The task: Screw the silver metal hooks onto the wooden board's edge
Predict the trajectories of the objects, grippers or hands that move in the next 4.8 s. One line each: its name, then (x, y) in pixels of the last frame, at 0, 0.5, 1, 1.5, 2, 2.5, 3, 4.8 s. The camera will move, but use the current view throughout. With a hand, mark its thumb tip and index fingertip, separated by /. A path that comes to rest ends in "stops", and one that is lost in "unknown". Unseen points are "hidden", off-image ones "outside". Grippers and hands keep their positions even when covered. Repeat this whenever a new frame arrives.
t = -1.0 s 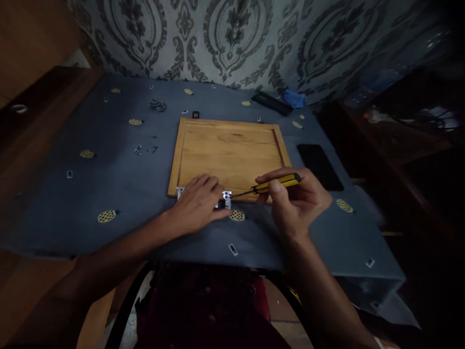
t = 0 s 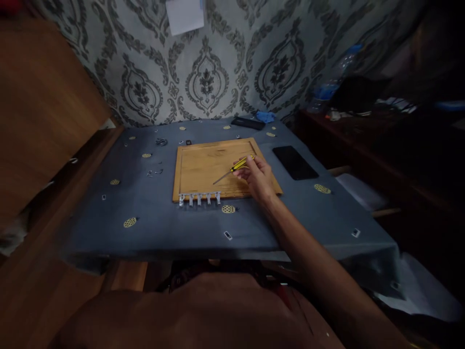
yellow and black screwdriver: (232, 170) (222, 170) stops
right hand: (244, 154)/(240, 161) (236, 165)/(243, 154) (233, 167)/(226, 173) (231, 168)/(228, 174) (224, 170)/(225, 178) (232, 164)/(233, 172) (256, 153)/(253, 157) (243, 161)/(242, 166)

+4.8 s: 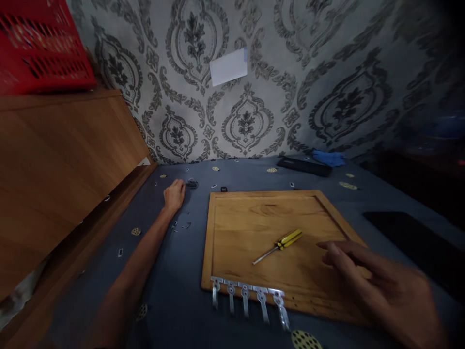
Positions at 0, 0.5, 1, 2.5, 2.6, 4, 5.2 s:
yellow and black screwdriver: (280, 245) (280, 245) (280, 245) (274, 242) (273, 243) (264, 215) (264, 215)
silver metal hook: (189, 184) (195, 204) (193, 203) (189, 201) (191, 203) (282, 269) (298, 308)
left hand: (188, 187)/(185, 182) (189, 199)/(188, 194) stops
right hand: (324, 250)/(319, 253) (333, 249)/(329, 249) (339, 245)/(333, 248) (299, 248)/(288, 237) (297, 247)/(289, 243) (294, 296)/(295, 298) (298, 326)/(299, 342)

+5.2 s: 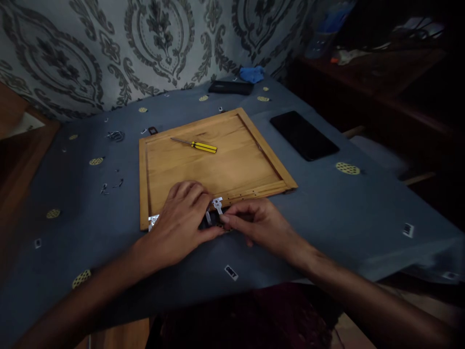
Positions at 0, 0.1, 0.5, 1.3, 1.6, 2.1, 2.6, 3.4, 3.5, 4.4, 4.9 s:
left hand: (226, 227)/(214, 206) (224, 226)/(214, 206) (222, 222)/(213, 206) (219, 218)/(216, 208) (222, 218)/(216, 208) (223, 218)/(215, 210) (222, 220)/(215, 210) (228, 230)/(216, 198) (227, 231)/(216, 203) (222, 225)/(211, 207) (226, 225)/(218, 205)
right hand: (217, 217)/(221, 226) (218, 217)/(221, 227) (219, 218)/(223, 229) (238, 213)/(223, 209) (241, 213)/(221, 206) (241, 216)/(219, 208) (238, 217)/(220, 212) (243, 218)/(221, 217) (243, 217)/(221, 216) (233, 219)/(218, 214) (233, 219)/(220, 216)

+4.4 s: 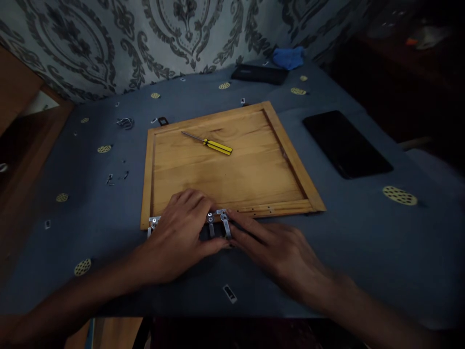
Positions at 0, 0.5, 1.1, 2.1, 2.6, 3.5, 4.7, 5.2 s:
left hand: (226, 238)/(216, 217) (231, 240)/(224, 216) (229, 233)/(224, 216) (230, 234)/(224, 217) (231, 235)/(223, 217) (112, 172)/(117, 169) (121, 181)/(123, 179) (120, 182)/(123, 180)
right hand: (239, 236)/(223, 226) (240, 235)/(225, 228) (246, 234)/(226, 227) (245, 237)/(224, 224) (249, 234)/(226, 227) (238, 235)/(224, 228) (243, 229)/(226, 225) (246, 227)/(227, 226)

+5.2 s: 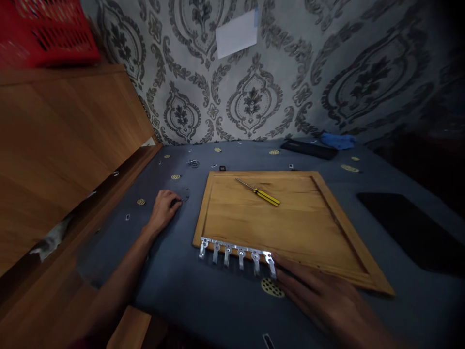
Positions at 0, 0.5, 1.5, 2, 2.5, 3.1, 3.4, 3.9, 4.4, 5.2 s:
left hand: (179, 202)/(181, 202) (179, 197)/(178, 198) (268, 248)/(262, 253) (267, 249)/(263, 252) (266, 249)/(262, 252) (268, 251)/(263, 253) (271, 251)/(266, 253) (266, 244)/(271, 253) (275, 275)/(269, 255) (275, 282)/(268, 259)
right hand: (293, 280)/(269, 274) (285, 279)/(271, 275) (286, 279)/(272, 272) (285, 278)/(273, 273) (284, 277)/(272, 271) (283, 278)/(272, 271) (285, 278)/(272, 272) (288, 278)/(272, 273) (286, 279)/(269, 269) (284, 280)/(270, 270)

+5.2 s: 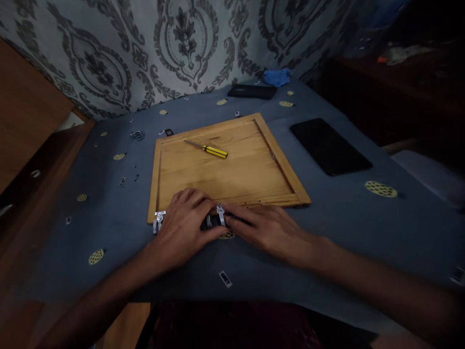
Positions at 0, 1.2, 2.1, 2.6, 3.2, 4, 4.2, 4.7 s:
yellow and black screwdriver: (207, 148) (217, 136) (222, 172) (221, 172) (215, 180) (212, 183) (213, 182) (216, 183)
right hand: (234, 222)/(223, 218) (223, 134)/(217, 128) (226, 148)/(233, 147) (223, 149)/(232, 149) (206, 175)/(206, 156) (203, 183)/(203, 172) (203, 181)/(217, 175) (204, 183)/(223, 179)

